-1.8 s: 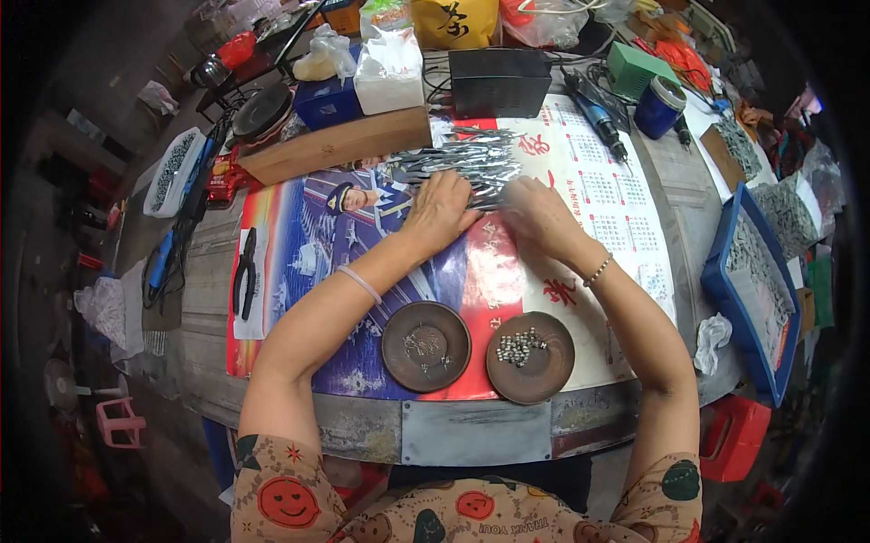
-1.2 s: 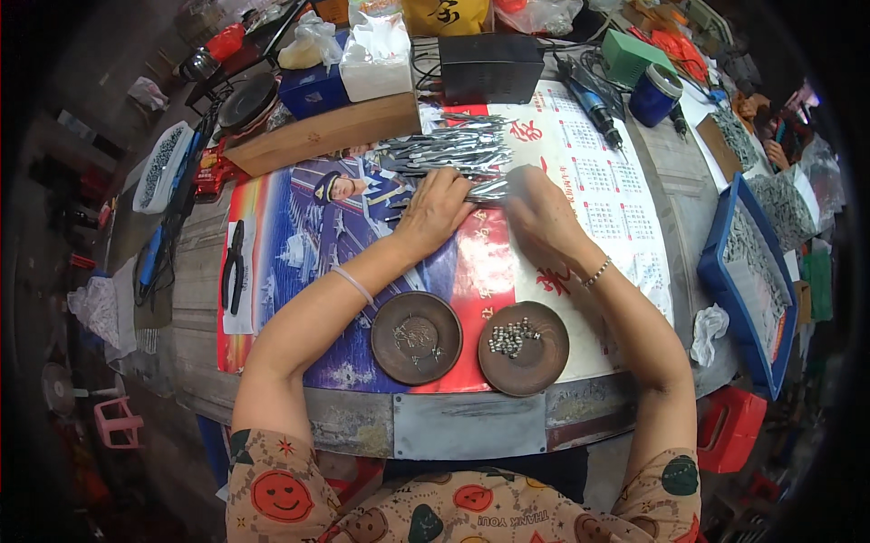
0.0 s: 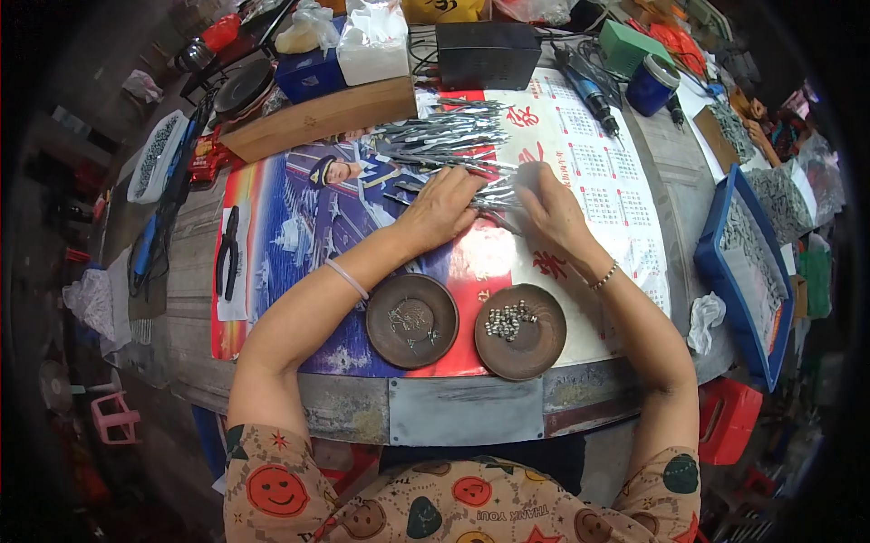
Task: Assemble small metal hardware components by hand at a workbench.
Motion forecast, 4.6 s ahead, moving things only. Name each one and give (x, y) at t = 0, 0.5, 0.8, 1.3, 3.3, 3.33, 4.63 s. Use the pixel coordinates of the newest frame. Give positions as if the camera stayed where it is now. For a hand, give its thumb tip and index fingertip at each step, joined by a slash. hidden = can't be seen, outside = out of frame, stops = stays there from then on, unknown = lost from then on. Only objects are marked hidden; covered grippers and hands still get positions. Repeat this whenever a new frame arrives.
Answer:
bundle of thin metal strips: (473, 194) (457, 229) (438, 240) (415, 244) (448, 238) (449, 237) (456, 240)
left hand: (471, 210)/(483, 185) (451, 244)/(462, 215) (446, 255)/(452, 226) (376, 267)/(386, 221) (395, 250)/(397, 238) (399, 251)/(398, 241) (409, 175)/(411, 154)
right hand: (522, 189)/(530, 176) (505, 223)/(510, 207) (472, 262)/(476, 219) (474, 252)/(467, 227) (490, 208)/(477, 194) (490, 206)/(477, 194) (477, 171)/(478, 163)

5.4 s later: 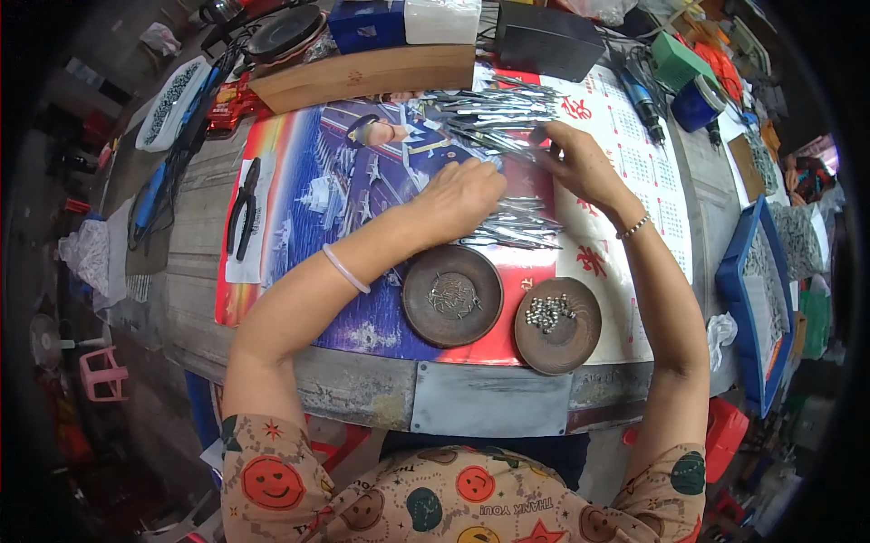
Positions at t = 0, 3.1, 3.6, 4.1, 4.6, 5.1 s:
thin metal strip: hidden hidden (524, 149) (504, 178) (511, 160) (522, 163)
left hand: (488, 205)/(488, 192) (727, 399)/(739, 401) (505, 145)/(504, 139) (497, 182)/(499, 174) (490, 169)/(490, 152) (506, 179)/(510, 165)
right hand: (537, 156)/(534, 142) (544, 174)/(542, 165) (561, 159)/(560, 149) (527, 184)/(522, 176) (539, 157)/(533, 149) (549, 159)/(538, 159)

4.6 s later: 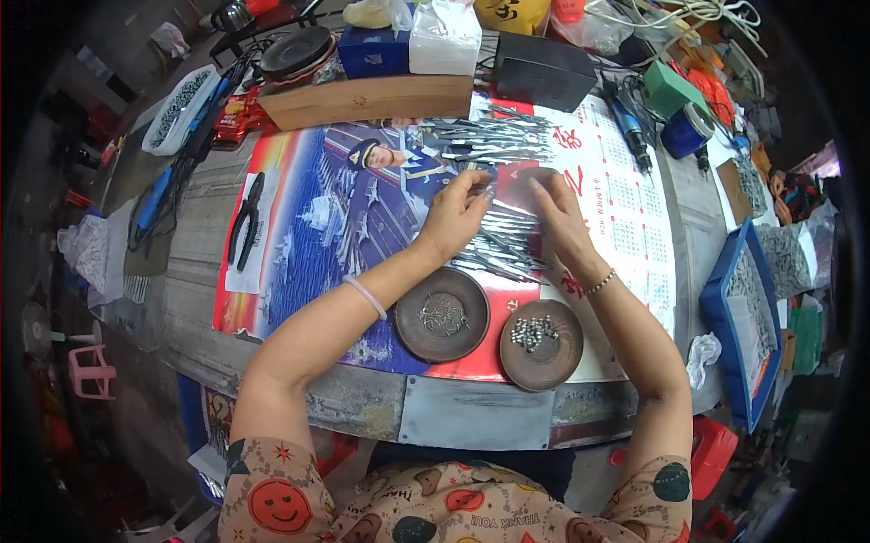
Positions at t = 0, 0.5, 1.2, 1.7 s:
small bunch of metal strips: hidden hidden (490, 164) (511, 190)
left hand: (485, 195)/(487, 179) (500, 205)/(505, 192) (468, 173)/(473, 159) (479, 195)/(485, 187)

